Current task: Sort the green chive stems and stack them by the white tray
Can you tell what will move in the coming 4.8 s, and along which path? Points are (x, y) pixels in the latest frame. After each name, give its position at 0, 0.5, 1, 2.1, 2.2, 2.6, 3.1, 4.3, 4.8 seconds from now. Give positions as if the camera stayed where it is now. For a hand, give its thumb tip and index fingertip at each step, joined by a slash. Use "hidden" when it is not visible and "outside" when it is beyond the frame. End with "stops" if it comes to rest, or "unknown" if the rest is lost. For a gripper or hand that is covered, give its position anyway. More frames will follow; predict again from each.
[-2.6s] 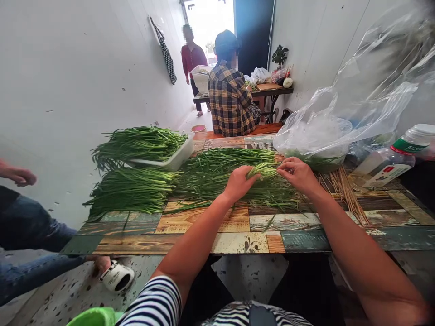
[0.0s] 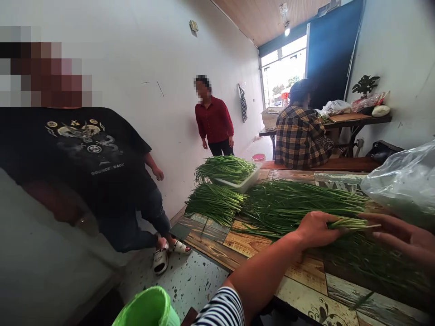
small bunch of green chive stems: (338, 224) (323, 209) (325, 212) (335, 221) (335, 221) (335, 222) (337, 222) (334, 218) (337, 223)
left hand: (353, 233)/(352, 227) (333, 210)/(333, 218) (338, 216)/(336, 216) (341, 225)/(339, 227) (341, 225)/(337, 229) (342, 226)/(333, 233) (347, 228)/(336, 236) (339, 223)/(341, 222) (347, 230)/(338, 237)

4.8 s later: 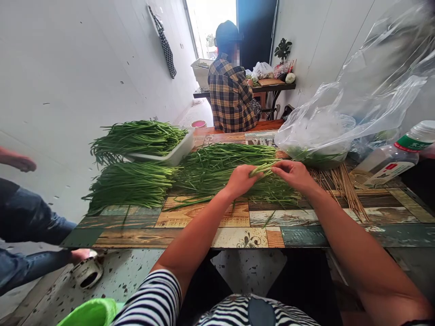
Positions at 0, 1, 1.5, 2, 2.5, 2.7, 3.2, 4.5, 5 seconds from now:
small bunch of green chive stems: (256, 170) (254, 169) (251, 167) (252, 167) (254, 169) (248, 164) (253, 168) stops
left hand: (262, 174)/(257, 181) (261, 172)/(256, 180) (259, 170)/(255, 178) (259, 169)/(258, 171) (259, 171)/(258, 172) (255, 166)/(257, 166) (260, 171)/(259, 172) stops
right hand: (271, 169)/(272, 171) (273, 163)/(272, 168) (285, 155)/(285, 167) (277, 168)/(280, 172) (276, 163)/(279, 165) (277, 160)/(281, 164) (274, 162)/(275, 163) (288, 163)/(291, 172) (278, 160)/(278, 165)

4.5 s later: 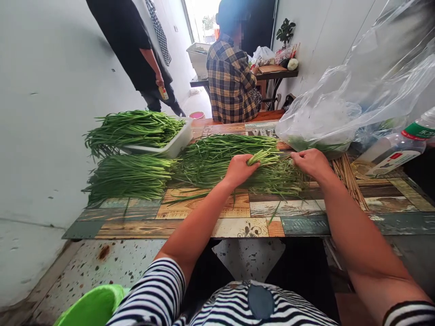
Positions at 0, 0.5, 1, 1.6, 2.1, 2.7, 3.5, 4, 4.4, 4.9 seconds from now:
left hand: (259, 163)/(257, 167) (260, 163)/(259, 165) (255, 158)/(256, 158) (260, 162)/(258, 165) (259, 163)/(257, 167) (258, 157)/(257, 161) (258, 161)/(259, 160) (262, 168)/(258, 171) stops
right hand: (290, 154)/(293, 164) (280, 151)/(279, 156) (279, 152)/(279, 153) (274, 159)/(276, 162) (277, 155)/(279, 163) (275, 163)/(273, 164) (273, 161)/(272, 163) (267, 169)/(270, 171) (278, 171)/(279, 172) (266, 165)/(265, 167)

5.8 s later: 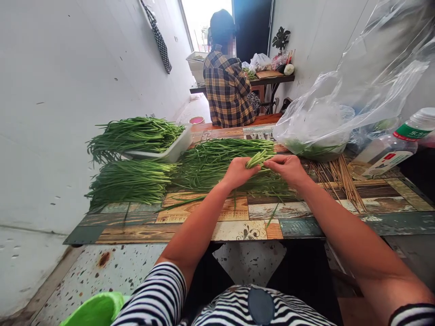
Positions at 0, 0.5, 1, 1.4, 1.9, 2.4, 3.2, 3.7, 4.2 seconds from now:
small bunch of green chive stems: (252, 163) (252, 163) (247, 158) (252, 161) (250, 162) (250, 161) (244, 154) (246, 157) (250, 161)
left hand: (260, 168)/(256, 172) (258, 167)/(255, 171) (253, 162)/(254, 164) (257, 167)/(256, 168) (255, 167)/(254, 169) (256, 166)/(254, 168) (251, 156)/(249, 158) (252, 160)/(251, 162) (256, 166)/(254, 168)
right hand: (265, 161)/(265, 164) (267, 158)/(272, 166) (267, 168)/(266, 168) (263, 165)/(263, 164) (276, 159)/(272, 154) (265, 162)/(264, 169) (272, 164)/(270, 164) (273, 158)/(275, 162) (272, 154)/(272, 161)

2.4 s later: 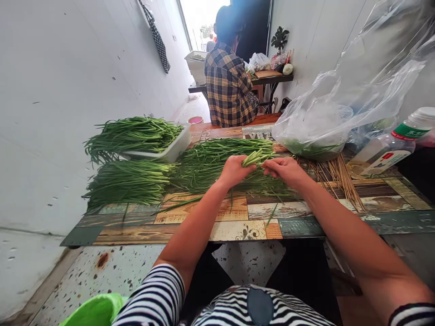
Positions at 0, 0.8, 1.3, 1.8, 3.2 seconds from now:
small bunch of green chive stems: (249, 161) (243, 154) (245, 157) (249, 161) (244, 154)
left hand: (256, 166)/(254, 167) (250, 156)/(248, 158) (251, 160)/(250, 162) (255, 165)/(253, 168) (250, 157)/(250, 155)
right hand: (264, 161)/(263, 169) (271, 164)/(269, 164) (273, 158)/(275, 161) (271, 154)/(271, 160) (272, 158)/(268, 158)

